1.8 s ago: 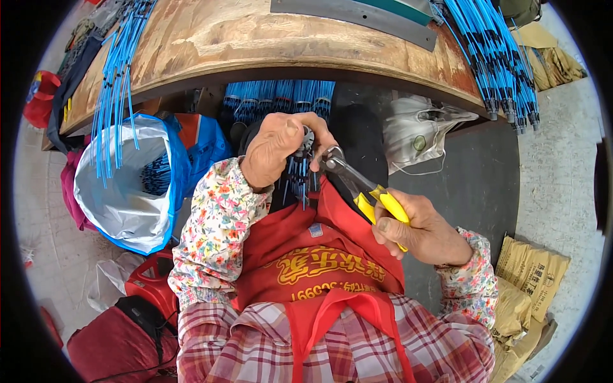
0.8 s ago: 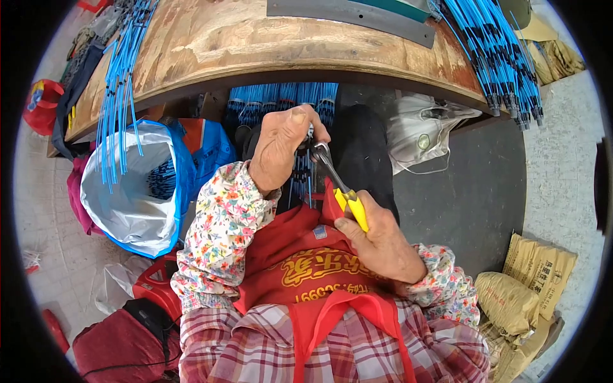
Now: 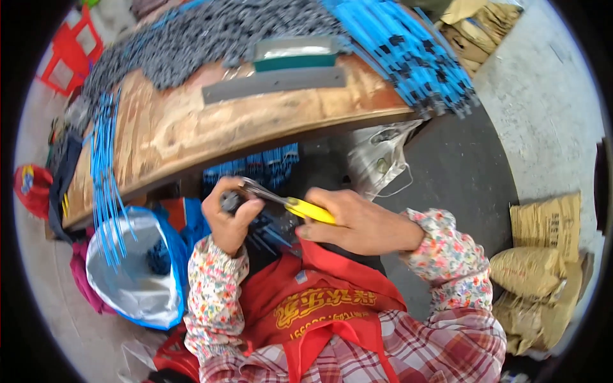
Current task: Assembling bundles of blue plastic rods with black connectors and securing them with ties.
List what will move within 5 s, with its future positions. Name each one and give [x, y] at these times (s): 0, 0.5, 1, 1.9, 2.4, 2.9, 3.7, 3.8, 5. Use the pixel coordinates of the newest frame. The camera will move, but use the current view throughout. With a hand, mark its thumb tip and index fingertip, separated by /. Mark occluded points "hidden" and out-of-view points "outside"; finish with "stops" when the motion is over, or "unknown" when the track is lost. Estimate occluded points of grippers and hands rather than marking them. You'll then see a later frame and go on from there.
yellow-handled pliers: [289, 203] [246, 118] [252, 119] stops
bundle of blue umbrella ribs: [263, 230] [232, 226] [196, 193] [307, 163] [290, 156] [255, 149] [202, 229] [202, 232] [201, 247]
left hand: [251, 197]/[252, 194] [186, 196]/[186, 200] unknown
right hand: [302, 231]/[317, 214] [249, 166]/[252, 154] [263, 304]/[248, 271] [305, 235]/[317, 224] [289, 221]/[308, 199] [249, 214]/[284, 170] [245, 287]/[257, 243] [246, 285]/[249, 238] [264, 274]/[263, 264]

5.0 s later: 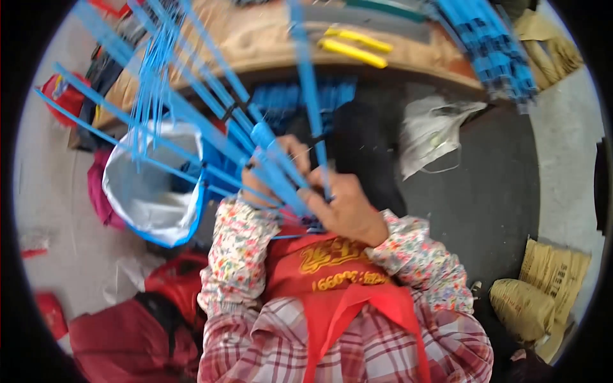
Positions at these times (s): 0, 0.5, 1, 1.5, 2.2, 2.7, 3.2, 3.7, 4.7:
bundle of blue umbrella ribs: [244, 153] [251, 160] [288, 126] [298, 127] [280, 138] [275, 135] [268, 136] [266, 142] [244, 168]
grey plastic umbrella runner: hidden hidden hidden hidden hidden hidden hidden outside [292, 155]
left hand: [263, 154]/[282, 167] [285, 157]/[295, 160] [307, 147]/[304, 154] [306, 139]/[306, 151] [289, 145]/[295, 148] [291, 148]/[296, 149] [280, 146]/[287, 147] [270, 148]/[276, 153] [252, 187]/[267, 193]
right hand: [302, 199]/[303, 188] [310, 186]/[314, 183] [318, 174]/[318, 168] [323, 167]/[322, 164] [360, 29]/[355, 36] outside outside outside [316, 146]/[305, 144]

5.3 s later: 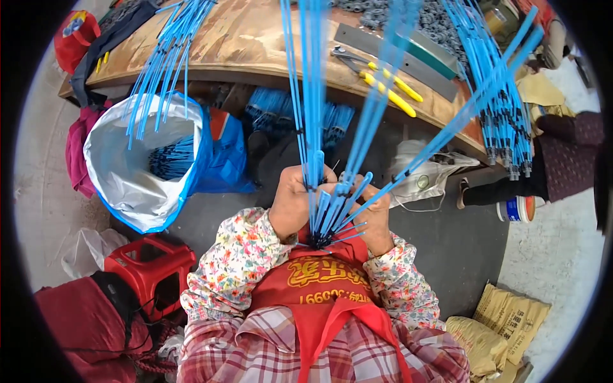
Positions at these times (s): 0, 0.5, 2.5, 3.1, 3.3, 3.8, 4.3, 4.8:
bundle of blue umbrella ribs: [335, 163] [346, 192] [219, 221] [223, 218] [227, 213] [266, 180] [308, 192] [321, 180]
grey plastic umbrella runner: hidden hidden [270, 209] [277, 203] [281, 203] [309, 200] [325, 208] [324, 222]
left hand: [337, 191]/[329, 193] [343, 214]/[337, 191] [253, 213]/[270, 196] [270, 221]/[274, 191] [276, 215]/[281, 191] [299, 209]/[304, 180] [321, 224]/[314, 181] [320, 238]/[325, 192]
right hand: [337, 201]/[336, 194] [340, 211]/[343, 207] [279, 231]/[294, 226] [287, 221]/[301, 220] [290, 222]/[304, 217] [316, 208]/[321, 190] [329, 220]/[324, 200] [334, 228]/[326, 212]

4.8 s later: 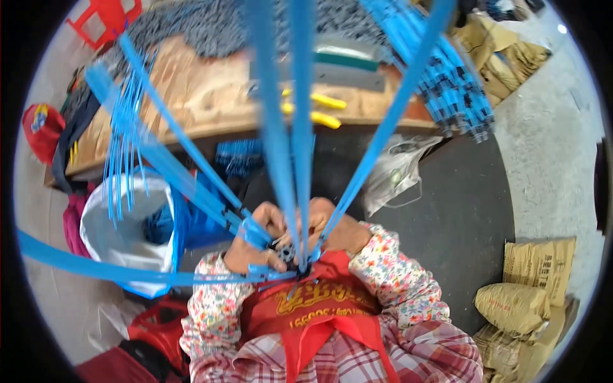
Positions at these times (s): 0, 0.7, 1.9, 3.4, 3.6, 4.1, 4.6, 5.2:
bundle of blue umbrella ribs: [273, 215] [261, 186] [324, 194] [359, 215] [364, 225] [380, 236] [384, 240] [366, 224]
grey plastic umbrella runner: [286, 252] [283, 213] [319, 211] hidden [343, 230] [349, 238] [348, 242] hidden
left hand: [286, 267]/[282, 224] [290, 216]/[274, 187] [313, 242]/[306, 218] [296, 240]/[313, 237] [317, 233]/[328, 236] [344, 255]/[337, 256] [340, 251]/[331, 252] [328, 242]/[317, 238]
right hand: [295, 255]/[285, 242] [305, 228]/[308, 199] [322, 215]/[321, 200] [332, 241]/[335, 215] [343, 237]/[343, 216] [352, 250]/[356, 225] [346, 258]/[354, 234] [339, 261]/[336, 238]

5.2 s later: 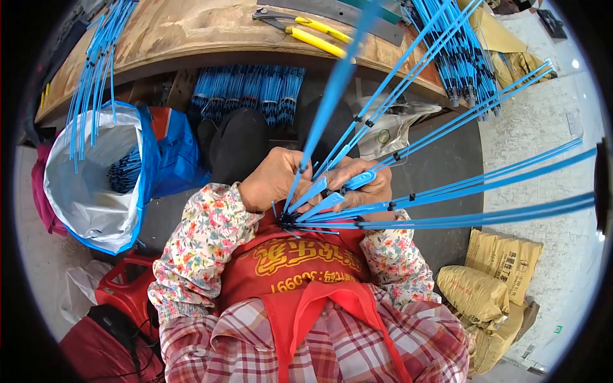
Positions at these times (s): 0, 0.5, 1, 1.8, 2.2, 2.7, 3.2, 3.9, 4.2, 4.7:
bundle of blue umbrella ribs: [369, 172] [353, 120] [325, 93] [319, 82] [325, 79] [277, 73] [294, 106] [328, 125] [319, 120] [325, 119]
grey plastic umbrella runner: hidden hidden hidden hidden hidden hidden [277, 142] [296, 149] [294, 146] [301, 144]
left hand: [320, 189]/[306, 184] [275, 141]/[268, 144] [316, 144]/[287, 128] [325, 153]/[297, 119] [328, 143]/[299, 108] [293, 123]/[280, 114] [289, 144]/[284, 136] [306, 162]/[300, 151] [303, 157]/[297, 145] [315, 153]/[306, 142]
right hand: [337, 213]/[335, 184] [340, 138]/[350, 120] [323, 108]/[325, 101] [319, 110]/[317, 101] [329, 105]/[328, 97] [294, 139]/[298, 106] [317, 145]/[316, 136] [316, 162]/[316, 160] [318, 152]/[320, 148] [321, 151]/[323, 149]

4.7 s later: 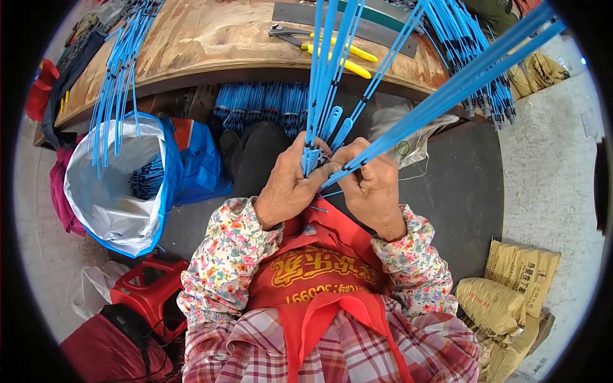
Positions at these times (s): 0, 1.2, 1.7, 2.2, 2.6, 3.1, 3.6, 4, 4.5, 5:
yellow-handled pliers: [320, 48] [320, 48] [320, 48] [320, 48] [320, 48] [320, 48] [312, 47] [346, 42] [329, 226] [323, 230]
bundle of blue umbrella ribs: [343, 134] [337, 140] [328, 142] [330, 137] [294, 128] [225, 118] [223, 110] [213, 106] [253, 121] [256, 129]
grey plastic umbrella runner: [320, 158] [321, 165] [312, 168] [316, 173] [305, 173] [258, 146] [262, 145] [267, 144] [273, 143] [277, 157]
left hand: [334, 167]/[325, 156] [333, 173]/[326, 166] [324, 181]/[321, 157] [323, 188]/[329, 169] [320, 189]/[321, 157] [264, 148]/[267, 132] [269, 166]/[278, 145] [252, 147]/[266, 129] [261, 151]/[298, 142] [270, 183]/[309, 164]
right hand: [339, 165]/[342, 164] [339, 174]/[344, 173] [335, 177]/[332, 166] [329, 179]/[326, 170] [324, 178]/[327, 178] [355, 134]/[351, 118] [320, 59]/[329, 51] [345, 70]/[356, 71] [355, 251]/[313, 246] [360, 235]/[303, 248]

